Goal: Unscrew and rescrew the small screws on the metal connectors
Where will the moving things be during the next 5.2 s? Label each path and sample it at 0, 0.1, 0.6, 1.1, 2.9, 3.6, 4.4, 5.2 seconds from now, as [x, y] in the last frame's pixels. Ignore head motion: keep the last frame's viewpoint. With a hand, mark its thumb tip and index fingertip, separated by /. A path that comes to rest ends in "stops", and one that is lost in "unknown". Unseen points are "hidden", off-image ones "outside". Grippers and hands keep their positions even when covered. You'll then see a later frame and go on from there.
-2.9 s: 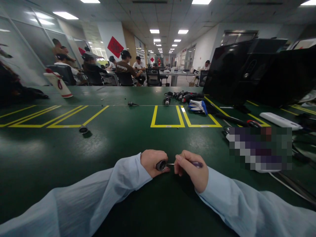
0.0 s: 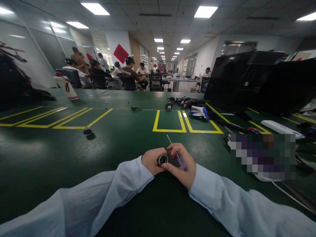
purple-handled screwdriver: [178, 156] [174, 156] [170, 148] [185, 118] [152, 175] [177, 191] [182, 172] [182, 162]
round metal connector: [162, 160] [161, 160] [162, 144] hidden [180, 124] stops
round metal connector: [88, 133] [88, 133] [88, 133] [88, 133] hidden hidden [160, 158] [159, 156]
left hand: [168, 167]/[165, 162] [164, 166]/[164, 161] [160, 154]/[158, 140] [161, 152]/[161, 145] [95, 131]/[97, 131] [148, 147]/[148, 144] [167, 162]/[162, 161] [163, 157]/[160, 158]
right hand: [165, 165]/[171, 158] [161, 164]/[168, 158] [161, 148]/[164, 149] [183, 122]/[183, 119] [142, 190]/[144, 172] [167, 195]/[162, 189] [172, 171]/[170, 171] [172, 160]/[170, 163]

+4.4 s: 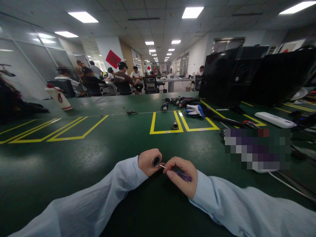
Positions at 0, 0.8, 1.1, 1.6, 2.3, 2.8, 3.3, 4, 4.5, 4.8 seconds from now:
purple-handled screwdriver: [179, 174] [178, 164] [178, 161] [176, 164] [171, 152] [172, 153] [172, 153] [173, 153] [174, 157] [174, 153]
round metal connector: [156, 161] [154, 160] [154, 160] [151, 158] [150, 148] [151, 150] [151, 152] [151, 152] [152, 153] [153, 155]
left hand: [164, 164]/[159, 164] [160, 160]/[157, 161] [162, 160]/[156, 162] [161, 158]/[155, 161] [159, 148]/[153, 151] [159, 150]/[155, 153] [159, 151]/[155, 154] [160, 151]/[155, 155] stops
right hand: [169, 173]/[166, 173] [168, 163]/[166, 166] [168, 161]/[169, 165] [168, 163]/[166, 165] [163, 150]/[164, 154] [165, 149]/[165, 153] [165, 150]/[166, 155] [165, 150]/[166, 155] [164, 153]/[164, 159] [166, 150]/[168, 156]

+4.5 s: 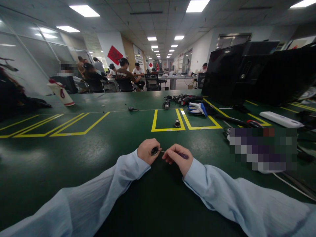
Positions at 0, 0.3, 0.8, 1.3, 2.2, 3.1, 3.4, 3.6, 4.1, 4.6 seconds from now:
left hand: [160, 149]/[158, 152] [161, 151]/[159, 153] [160, 148]/[157, 151] [161, 148]/[157, 150] [161, 150]/[158, 152] [161, 149]/[157, 152] [161, 153]/[159, 155] [161, 153]/[159, 155] [161, 154]/[160, 156] [162, 155]/[160, 158]

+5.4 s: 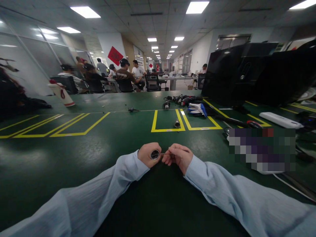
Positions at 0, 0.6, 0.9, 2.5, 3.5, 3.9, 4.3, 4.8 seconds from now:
purple-handled screwdriver: [175, 153] [176, 148] [174, 148] [169, 158] [168, 164] [165, 163] [173, 148] [173, 149]
round metal connector: [155, 155] [157, 156] [156, 155] hidden [151, 150] [149, 147] stops
right hand: [169, 149]/[169, 155] [166, 148]/[167, 155] [169, 145]/[169, 151] [159, 158]/[167, 164] [158, 162]/[163, 168] [157, 167]/[158, 169] [162, 147]/[162, 153] [163, 148]/[163, 154]

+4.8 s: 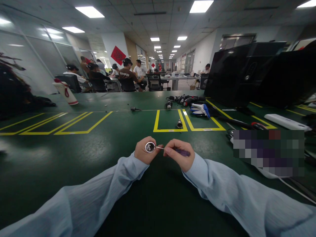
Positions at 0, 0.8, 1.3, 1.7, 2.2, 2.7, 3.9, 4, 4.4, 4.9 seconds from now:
purple-handled screwdriver: [176, 151] [180, 154] [178, 148] [180, 146] [181, 135] [164, 136] [165, 203] [165, 203] [171, 191] [179, 183]
round metal connector: [150, 147] [149, 144] [164, 121] [173, 123] stops
left hand: [161, 146]/[155, 149] [159, 144]/[154, 144] [168, 124]/[167, 119] [174, 126]/[177, 122] [162, 151]/[164, 146] [163, 160]/[166, 153] outside/[184, 215] outside/[182, 215] [165, 225]/[176, 213] [173, 123]/[174, 116]
right hand: [166, 149]/[166, 155] [172, 154]/[170, 157] [172, 146]/[171, 149] [174, 143]/[172, 147] [176, 135]/[176, 135] [160, 140]/[161, 136] [156, 230]/[148, 191] [156, 230]/[148, 191] [164, 211]/[156, 180] [175, 195]/[167, 178]

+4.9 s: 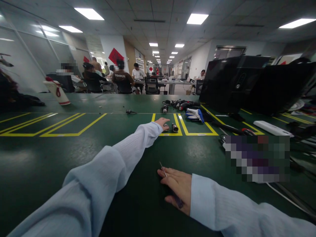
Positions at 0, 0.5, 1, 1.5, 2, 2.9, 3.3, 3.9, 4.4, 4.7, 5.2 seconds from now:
purple-handled screwdriver: [172, 190] [172, 189] [171, 188] [174, 192] [175, 195] [178, 188] [183, 168] [183, 171] [184, 176] [185, 175] [189, 177]
round metal connector: [166, 126] [164, 124] [147, 155] [154, 166] [155, 165] [153, 161] [153, 157] [152, 161] [154, 163] stops
left hand: [168, 128]/[169, 121] [168, 122]/[167, 122] [148, 157]/[150, 146] [153, 170]/[159, 161] [152, 170]/[160, 165] [152, 165]/[157, 156] [154, 161]/[154, 150] [153, 165]/[154, 153] [153, 167]/[155, 154] stops
right hand: [168, 202]/[160, 185] [169, 202]/[160, 184] [164, 201]/[158, 184] [166, 198]/[158, 184] [167, 199]/[160, 189] [168, 190]/[162, 187] [176, 168]/[175, 170] [175, 171]/[174, 174] [171, 175]/[168, 179] [172, 175]/[167, 176] [174, 177]/[165, 179]

